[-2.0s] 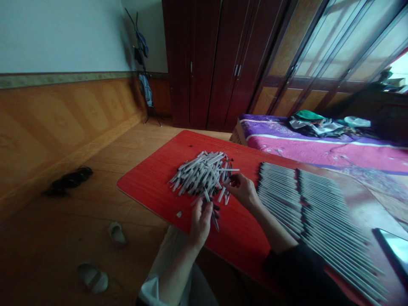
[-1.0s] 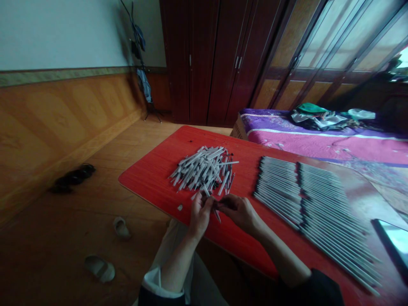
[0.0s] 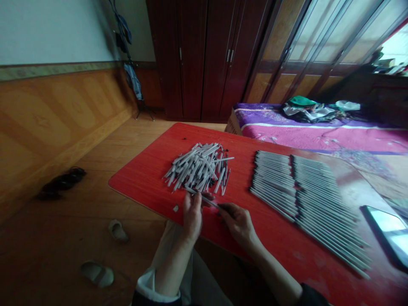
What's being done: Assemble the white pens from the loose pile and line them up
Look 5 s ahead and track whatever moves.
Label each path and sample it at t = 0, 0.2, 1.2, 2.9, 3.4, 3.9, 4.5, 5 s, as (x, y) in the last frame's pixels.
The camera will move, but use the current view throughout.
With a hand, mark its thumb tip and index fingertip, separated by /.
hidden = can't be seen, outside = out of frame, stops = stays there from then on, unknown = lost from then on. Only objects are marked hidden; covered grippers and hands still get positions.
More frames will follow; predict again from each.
white pen with black tip: (205, 198) (205, 199) (347, 260) (337, 251) (346, 259) stops
left hand: (200, 192)/(202, 192) (200, 191)/(201, 193) (219, 201)/(214, 188) (218, 200)/(214, 188) (217, 199)/(213, 189) (214, 198)/(215, 194) (223, 204)/(221, 208) (223, 184)/(227, 182)
right hand: (220, 209)/(216, 209) (219, 209)/(214, 208) (360, 282)/(354, 273) (321, 218)/(341, 214) unknown

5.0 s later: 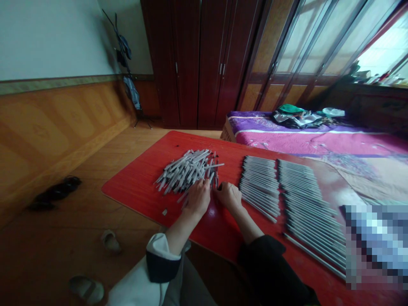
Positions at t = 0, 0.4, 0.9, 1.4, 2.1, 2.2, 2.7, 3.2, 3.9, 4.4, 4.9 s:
white pen barrel: hidden hidden (176, 190) (164, 189) (164, 188) (168, 190) (185, 194) (191, 193) (196, 189) stops
thin black pen refill: (217, 179) (217, 180) (217, 186) (196, 192) (194, 191) (198, 192) hidden hidden hidden hidden hidden
left hand: (208, 187)/(212, 185) (205, 192)/(205, 182) (181, 189)/(180, 187) (171, 186)/(169, 185) (174, 187)/(172, 185) (179, 189)/(177, 186) (194, 191)/(195, 189) (198, 199)/(198, 190) (197, 198)/(201, 194) stops
right hand: (216, 188)/(221, 190) (219, 188)/(221, 190) (218, 183)/(219, 187) (210, 197)/(212, 198) (212, 194)/(214, 196) (211, 193)/(214, 194) (204, 191)/(202, 189) (199, 186)/(198, 188) (204, 171)/(200, 170) (205, 172)/(206, 173) (208, 165)/(208, 166)

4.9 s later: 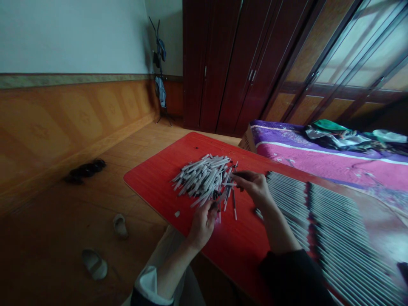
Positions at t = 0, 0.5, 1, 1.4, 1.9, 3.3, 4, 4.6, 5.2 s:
white pen barrel: (218, 197) (219, 198) (209, 196) (208, 197) (209, 198) (224, 202) stops
left hand: (217, 208)/(221, 204) (215, 206)/(218, 206) (207, 203)/(209, 200) (207, 203)/(209, 199) (208, 204)/(210, 200) (218, 210)/(222, 210) (218, 209)/(222, 209) (218, 210)/(223, 208) (218, 209)/(223, 205)
right hand: (233, 176)/(231, 176) (231, 191)/(228, 190) (229, 187)/(230, 194) (222, 189)/(225, 192) (221, 192)/(221, 193) (235, 195)/(230, 193) (234, 195)/(230, 194) (232, 196)/(229, 194) (233, 196)/(230, 191)

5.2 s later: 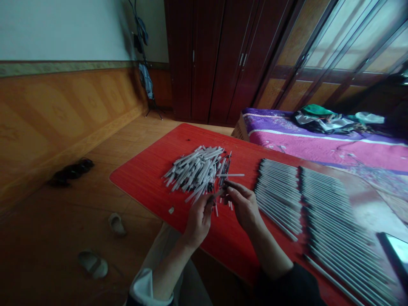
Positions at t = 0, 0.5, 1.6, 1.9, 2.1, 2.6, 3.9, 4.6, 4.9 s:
right hand: (228, 188)/(224, 183) (226, 191)/(223, 188) (225, 190)/(223, 191) (226, 191)/(222, 190) (225, 191)/(223, 192) stops

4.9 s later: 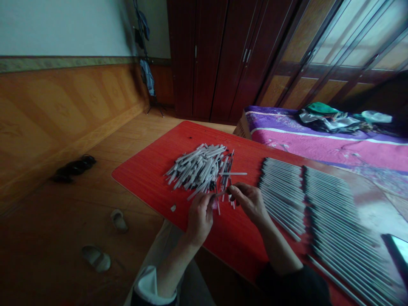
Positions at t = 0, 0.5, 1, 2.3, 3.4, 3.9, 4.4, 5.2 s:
white pen barrel: (219, 195) (219, 195) (219, 195) (210, 172) (216, 176) (222, 185) (271, 220) (269, 214)
left hand: (211, 201)/(217, 196) (211, 201)/(217, 196) (210, 201)/(216, 196) (211, 170)/(210, 169) (220, 176)/(218, 175) (229, 187)/(228, 184) (214, 210)/(215, 200) (211, 207)/(215, 198)
right hand: (229, 186)/(227, 192) (228, 187)/(228, 194) (229, 189)/(225, 187) (232, 189)/(235, 191) (234, 187)/(231, 185) (241, 199)/(235, 194) (294, 238)/(286, 235) (272, 220)/(267, 221)

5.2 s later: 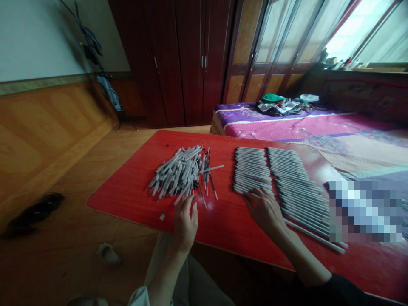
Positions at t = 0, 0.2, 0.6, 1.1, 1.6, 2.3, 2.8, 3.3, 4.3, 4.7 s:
white pen barrel: (244, 194) (256, 201) stops
white pen barrel: (214, 168) (214, 168) (214, 168) (211, 169) (202, 177) (183, 191) (191, 193) (182, 197) (183, 197) (197, 198)
thin black pen refill: (213, 186) (213, 186) (213, 186) (213, 186) hidden hidden hidden hidden (209, 182) (210, 199)
left hand: (195, 203)/(196, 194) (192, 199)/(194, 194) (191, 200)/(191, 194) (194, 200)/(195, 193) (187, 203)/(188, 188) (185, 201)/(188, 198) (189, 201)/(191, 191) (181, 200)/(182, 195) (183, 202)/(185, 194) (199, 205)/(200, 196)
right hand: (245, 198)/(243, 199) (219, 192)/(222, 195) (201, 192)/(205, 194) (216, 170)/(214, 172) (191, 198)/(189, 199) (198, 185)/(198, 187) (200, 182)/(200, 181) (201, 192)/(202, 194) (210, 196)/(211, 198) (215, 200)/(212, 201)

